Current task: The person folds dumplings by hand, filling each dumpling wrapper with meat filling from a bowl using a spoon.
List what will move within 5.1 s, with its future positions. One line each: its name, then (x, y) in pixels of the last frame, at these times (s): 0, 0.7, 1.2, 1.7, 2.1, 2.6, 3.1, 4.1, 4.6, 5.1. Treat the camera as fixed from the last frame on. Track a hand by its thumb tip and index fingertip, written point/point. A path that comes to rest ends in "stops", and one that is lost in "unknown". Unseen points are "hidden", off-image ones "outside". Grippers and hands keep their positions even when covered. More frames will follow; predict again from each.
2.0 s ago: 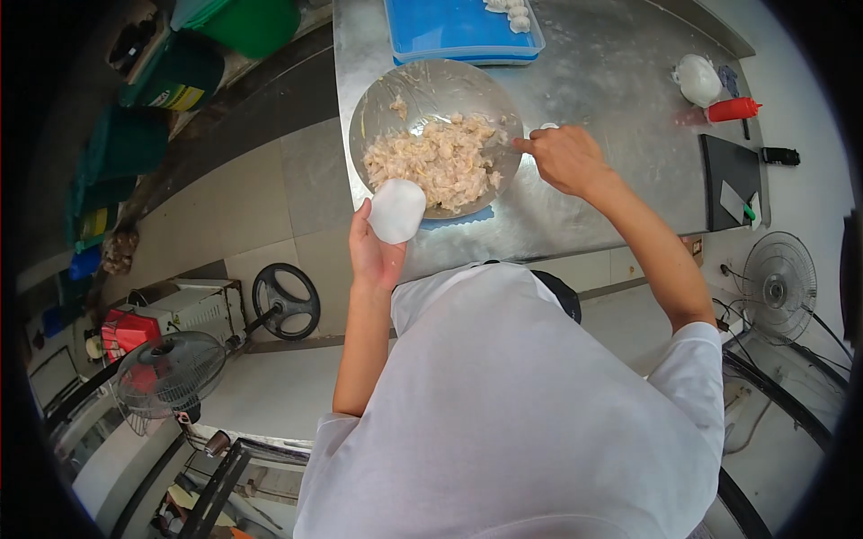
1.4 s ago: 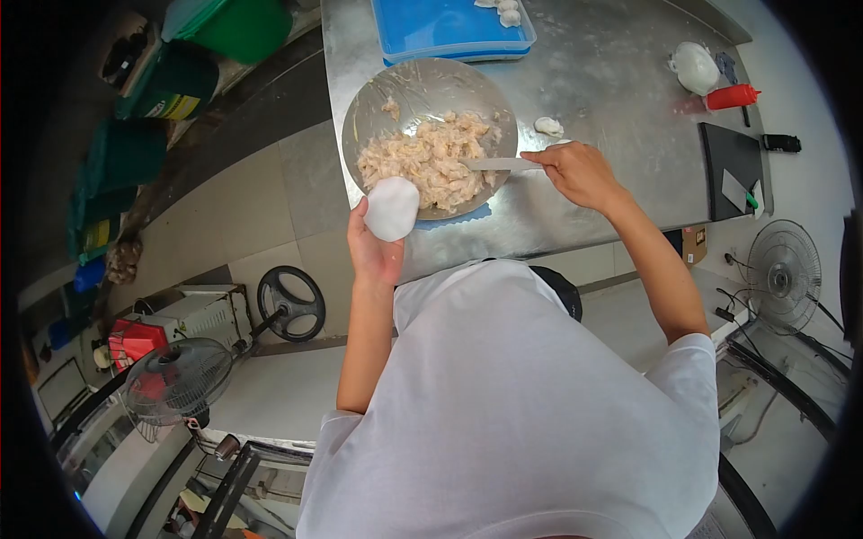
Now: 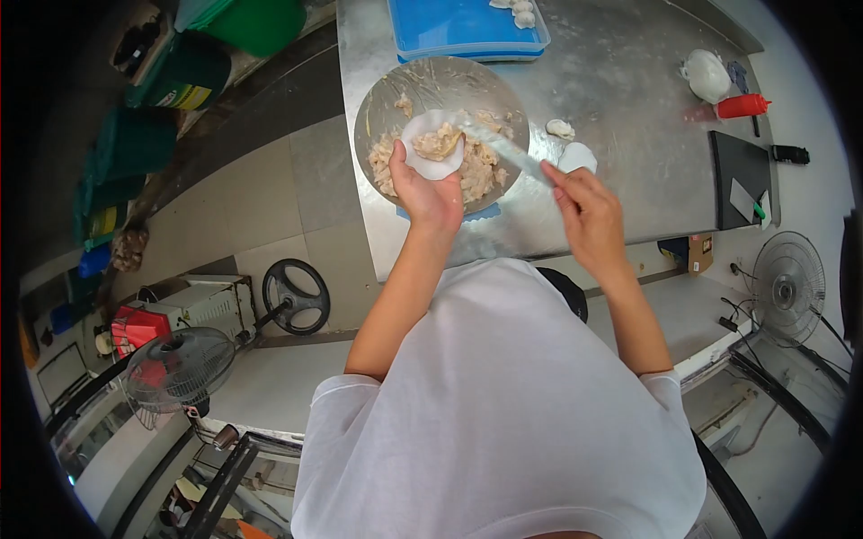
flat metal spreading knife: (512, 152) (524, 152) (510, 159) (522, 158) (530, 154) (521, 175) (502, 183) (523, 169) (522, 167) (494, 185)
left hand: (395, 142)/(419, 119) (390, 151)/(417, 121) (393, 153)/(419, 124) (397, 153)/(421, 127) (400, 154)/(427, 129) (398, 158)/(425, 127) (392, 163)/(421, 129) (393, 165)/(421, 130) (390, 166)/(419, 130) (400, 157)/(425, 127)
right hand: (563, 192)/(547, 166) (566, 197)/(553, 170) (555, 206)/(543, 178) (562, 203)/(552, 177) (566, 199)/(557, 175) (564, 222)/(552, 198) (551, 226)/(537, 201) (560, 221)/(550, 194) (555, 210)/(548, 188) (543, 221)/(533, 204)

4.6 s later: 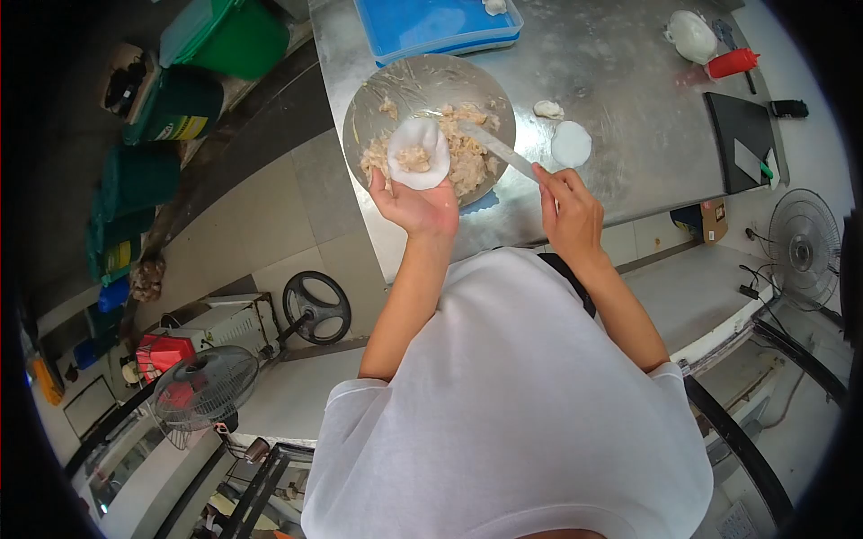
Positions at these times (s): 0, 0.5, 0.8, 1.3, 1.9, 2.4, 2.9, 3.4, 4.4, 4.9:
round white dumpling wrapper: (418, 154) (423, 151) (419, 156) (412, 164) (450, 159) (479, 180) (493, 182) (513, 188) (524, 182) (531, 183)
flat metal spreading knife: (506, 152) (475, 174) (488, 175) (513, 176) (495, 176) (495, 176) hidden hidden hidden hidden
left hand: (373, 170)/(398, 130) (381, 160)/(403, 127) (377, 164)/(400, 133) (370, 169)/(393, 140) (403, 159)/(437, 127) (469, 198)/(476, 156) (506, 214)/(490, 165) (528, 222)/(506, 164) (517, 191)/(506, 167) (519, 190)/(511, 167)
right hand: (546, 191)/(535, 170) (530, 203)/(518, 187) (541, 207)/(529, 187) (560, 195)/(550, 186) (509, 189)/(495, 149) (520, 198)/(498, 162) (546, 205)/(525, 168) (530, 221)/(538, 172) (541, 195)/(554, 175) (552, 192)/(544, 165)

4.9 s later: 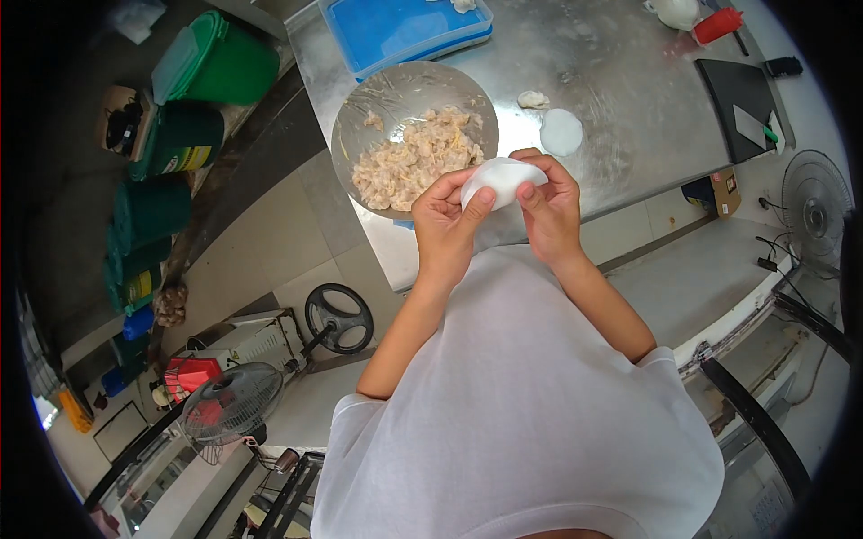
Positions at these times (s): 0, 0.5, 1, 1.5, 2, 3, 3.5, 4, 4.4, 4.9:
left hand: (488, 191)/(482, 168) (473, 185)/(475, 165) (482, 180)/(482, 161) (494, 185)/(490, 161) (501, 186)/(490, 156) (508, 186)/(513, 162) (514, 190)/(510, 177) (522, 200)/(525, 183) (524, 194)/(521, 174) (533, 200)/(538, 179)
right hand: (521, 189)/(514, 161) (530, 182)/(521, 170) (533, 176)/(527, 175) (542, 191)/(545, 170) (537, 186)/(536, 174) (540, 192)/(540, 181) (547, 189)/(545, 180) (553, 195)/(553, 172) (541, 190)/(538, 171) (542, 188)/(541, 171)

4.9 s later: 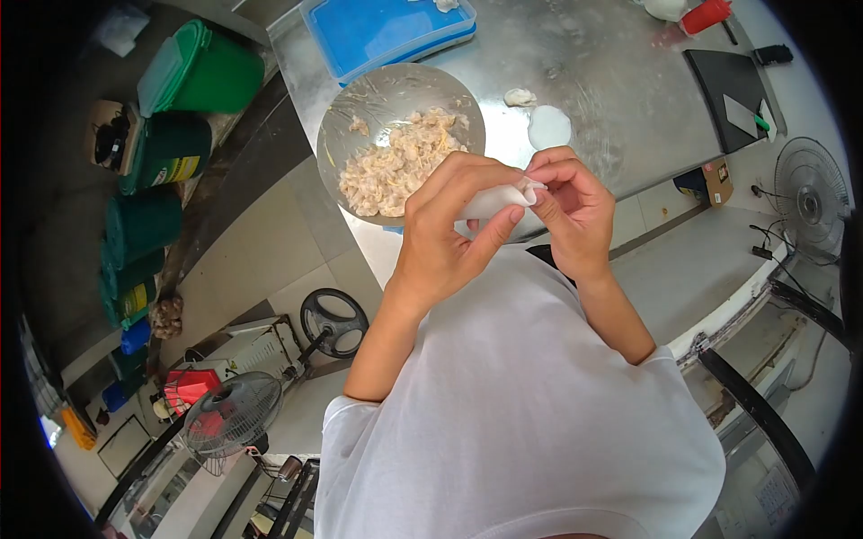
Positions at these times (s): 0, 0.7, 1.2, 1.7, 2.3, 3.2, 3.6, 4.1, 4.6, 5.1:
round white dumpling wrapper: (500, 199) (487, 191) (490, 191) (489, 192) (480, 192) (489, 193) (488, 197) (496, 197) stops
left hand: (521, 206)/(525, 185) (487, 194)/(473, 166) (498, 196)/(494, 179) (512, 203)/(506, 182) (507, 185)/(499, 176) (499, 194)/(493, 181) (516, 189)/(508, 188) (500, 201)/(501, 183) (498, 188)/(497, 172) (502, 192)/(500, 179)

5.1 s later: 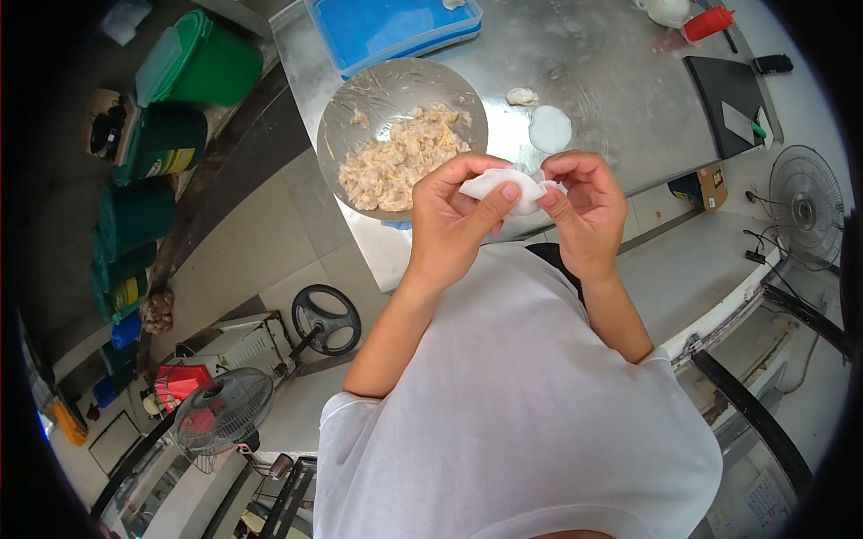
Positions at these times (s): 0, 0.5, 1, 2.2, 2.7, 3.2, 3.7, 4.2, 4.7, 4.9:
left hand: (513, 186)/(509, 173) (518, 188)/(516, 176) (516, 192)/(518, 184) (520, 205)/(521, 175) (496, 181)/(490, 170) (495, 186)/(485, 166) (499, 190)/(510, 174) (498, 179)/(504, 163) (512, 190)/(524, 181) (510, 187)/(519, 174)

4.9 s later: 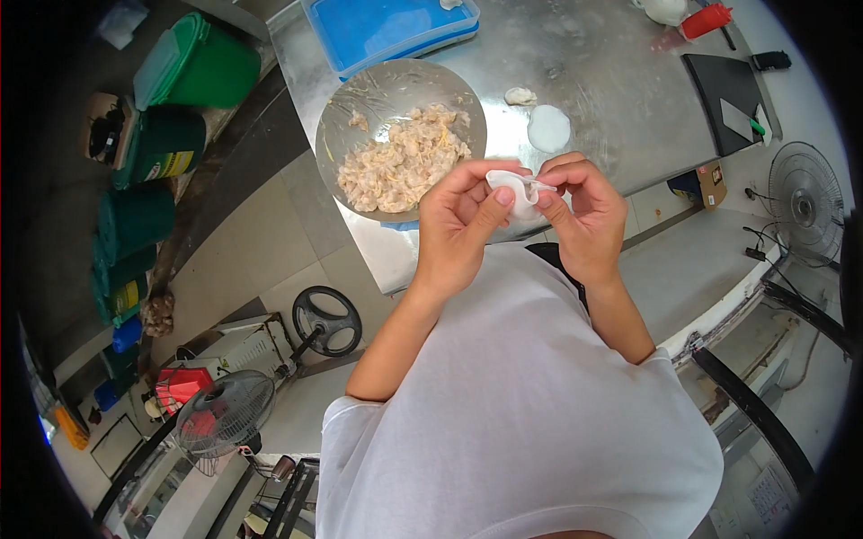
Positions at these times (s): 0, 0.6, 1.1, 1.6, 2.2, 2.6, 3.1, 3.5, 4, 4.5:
left hand: (509, 188)/(518, 174) (508, 193)/(520, 185) (503, 185)/(500, 172) (515, 211)/(524, 186) (505, 218)/(493, 200) (501, 220)/(490, 204) (506, 205)/(499, 175) (517, 215)/(501, 181) (508, 203)/(510, 188) (507, 198)/(510, 184)

